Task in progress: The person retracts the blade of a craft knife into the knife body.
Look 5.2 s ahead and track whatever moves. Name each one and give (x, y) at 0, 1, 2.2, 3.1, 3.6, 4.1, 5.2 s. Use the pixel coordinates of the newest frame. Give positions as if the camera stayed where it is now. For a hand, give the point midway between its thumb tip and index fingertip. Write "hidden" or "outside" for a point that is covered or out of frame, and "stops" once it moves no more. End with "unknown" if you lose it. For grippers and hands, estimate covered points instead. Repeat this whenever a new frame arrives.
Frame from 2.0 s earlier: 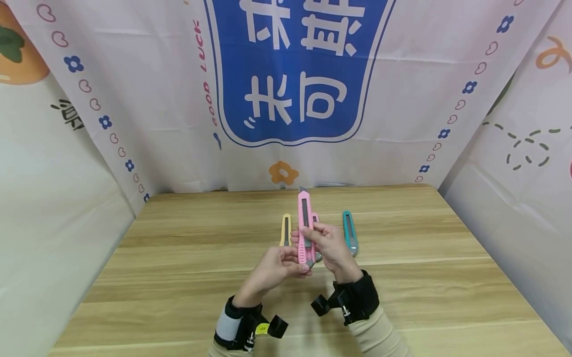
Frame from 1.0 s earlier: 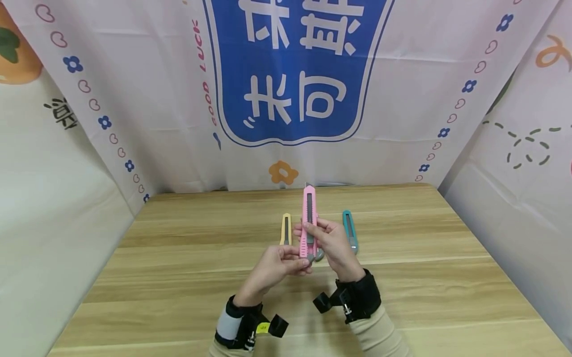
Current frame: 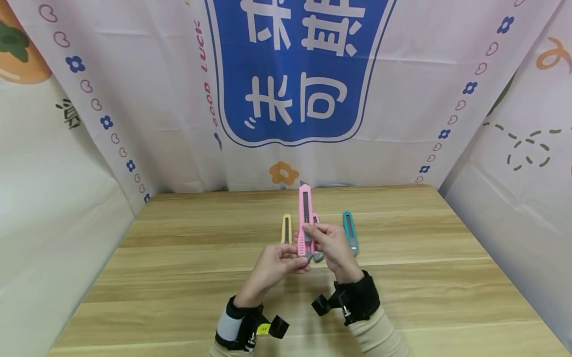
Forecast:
pink craft knife: (306, 222) (304, 222) (304, 221) (306, 221) (329, 216) (364, 225) (374, 232)
left hand: (299, 257) (298, 257) (298, 255) (298, 253) (302, 251) (297, 248) (294, 246)
right hand: (295, 225) (295, 227) (295, 227) (295, 228) (318, 224) (353, 230) (367, 239)

